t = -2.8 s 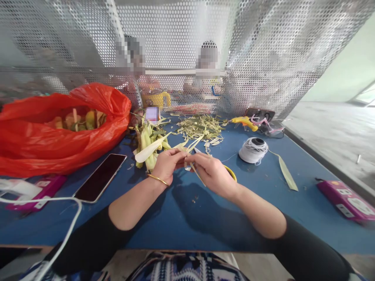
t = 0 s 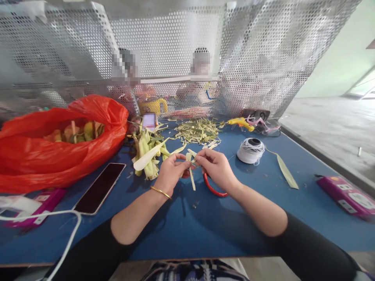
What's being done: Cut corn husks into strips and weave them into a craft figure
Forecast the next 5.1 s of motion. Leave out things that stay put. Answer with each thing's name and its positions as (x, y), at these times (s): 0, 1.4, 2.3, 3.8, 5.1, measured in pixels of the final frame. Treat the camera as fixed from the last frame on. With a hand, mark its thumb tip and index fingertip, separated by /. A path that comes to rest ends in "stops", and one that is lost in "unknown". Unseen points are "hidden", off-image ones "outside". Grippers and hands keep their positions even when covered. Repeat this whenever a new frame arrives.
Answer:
woven corn husk strips: (191, 160) (193, 162) (200, 177) (187, 158) (186, 160)
left hand: (195, 161)/(186, 160) (199, 165)/(189, 164) (199, 183)/(201, 190) (195, 162)/(191, 165) (191, 158)/(189, 161)
right hand: (196, 158)/(196, 163) (199, 165)/(201, 169) (193, 165)/(199, 170) (190, 173)/(187, 174) (192, 164)/(195, 172)

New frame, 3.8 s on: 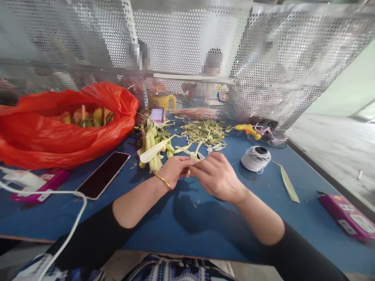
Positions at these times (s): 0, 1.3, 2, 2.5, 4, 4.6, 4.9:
woven corn husk strips: (194, 157) (193, 158) (199, 166) (195, 168) (201, 167) (190, 157) (193, 155)
left hand: (202, 162)/(197, 165) (197, 158)/(195, 160) (206, 166)/(200, 171) (208, 179)/(197, 187) (205, 168)/(200, 176) (199, 155)/(195, 161) (201, 156)/(197, 153)
right hand: (196, 172)/(193, 173) (198, 164)/(200, 172) (200, 156)/(203, 165) (194, 168)/(195, 169) (201, 156)/(203, 165) (220, 145)/(219, 147) (191, 167)/(195, 175)

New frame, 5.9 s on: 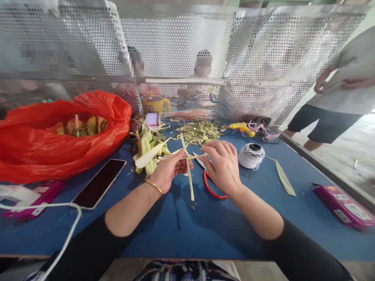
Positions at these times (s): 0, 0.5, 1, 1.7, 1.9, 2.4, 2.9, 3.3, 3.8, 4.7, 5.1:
woven corn husk strips: (188, 158) (188, 159) (191, 162) (195, 169) (196, 168) (201, 178) (193, 147) (200, 136) (196, 137) (201, 142) (200, 141)
left hand: (188, 149)/(190, 158) (197, 160)/(192, 163) (190, 152)/(194, 163) (202, 172)/(196, 179) (203, 177)/(198, 187) (201, 180)/(198, 192) (201, 145)/(195, 151) (206, 137)/(201, 141) (197, 134)/(198, 137) (202, 141)/(202, 141) (200, 143)/(201, 142)
right hand: (201, 155)/(200, 153) (198, 161)/(199, 168) (198, 157)/(199, 167) (197, 160)/(196, 160) (195, 165)/(196, 171) (199, 161)/(200, 169) (196, 153)/(199, 157) (203, 141)/(205, 148) (210, 135)/(207, 139) (204, 133)/(207, 139) (201, 138)/(204, 141)

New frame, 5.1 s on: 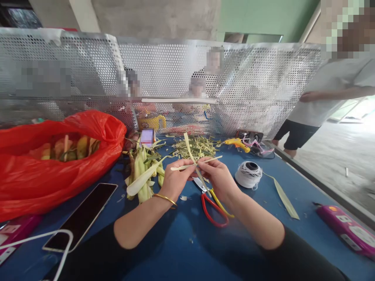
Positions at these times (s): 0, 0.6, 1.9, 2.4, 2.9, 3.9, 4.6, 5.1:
woven corn husk strips: (196, 164) (201, 160) (202, 173) (192, 166) (192, 165) (195, 164) (192, 164) (197, 164)
left hand: (195, 165)/(197, 164) (201, 173)/(202, 159) (210, 182)/(206, 189) (193, 165)/(197, 166) (196, 162)/(198, 159) (194, 164)/(197, 161) (195, 164)/(192, 165) (201, 166)/(202, 169)
right hand: (197, 162)/(200, 163) (202, 158)/(203, 163) (202, 160)/(205, 167) (197, 166)/(196, 171) (195, 169)/(193, 172) (204, 160)/(203, 156) (196, 174)/(190, 175) (200, 161)/(203, 168)

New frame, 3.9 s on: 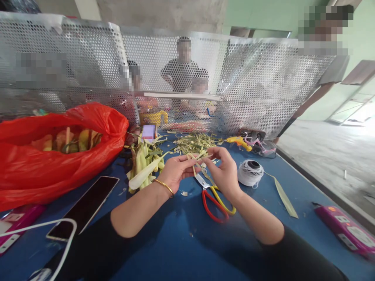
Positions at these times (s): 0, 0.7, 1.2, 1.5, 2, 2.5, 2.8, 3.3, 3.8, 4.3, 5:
woven corn husk strips: (198, 161) (194, 160) (199, 161) (198, 161) (195, 158) (193, 157) (196, 157) (197, 159) (199, 163) (203, 173) (207, 177)
left hand: (197, 161)/(199, 158) (198, 161)/(194, 161) (204, 163)/(205, 166) (208, 165)/(204, 169) (198, 157)/(196, 158) (197, 157)/(195, 158) (198, 158)/(197, 160) (199, 162)/(198, 162) (200, 167)/(202, 165) (199, 175)/(199, 182) (213, 184)/(204, 192)
right hand: (206, 156)/(205, 153) (199, 171)/(192, 171) (203, 158)/(205, 165) (203, 158)/(204, 165) (200, 161)/(197, 162) (197, 163)/(198, 169) (205, 154)/(204, 158) (202, 162)/(203, 167) (202, 163)/(204, 165) (199, 164)/(203, 172) (202, 159)/(203, 167)

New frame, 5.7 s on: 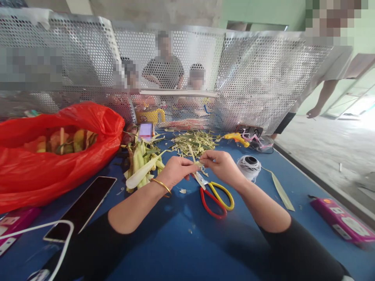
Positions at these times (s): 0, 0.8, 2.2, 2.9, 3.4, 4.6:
woven corn husk strips: (199, 164) (195, 160) (192, 156) (200, 170) (202, 170) (202, 163)
left hand: (202, 167)/(197, 175) (204, 163)/(197, 166) (198, 156)/(193, 156) (209, 176)/(202, 179) (209, 178)/(201, 186) (206, 167)/(200, 176)
right hand: (201, 160)/(202, 165) (186, 176)/(186, 178) (199, 158)/(203, 168) (201, 154)/(201, 149) (196, 160)/(200, 165) (200, 155)/(201, 162)

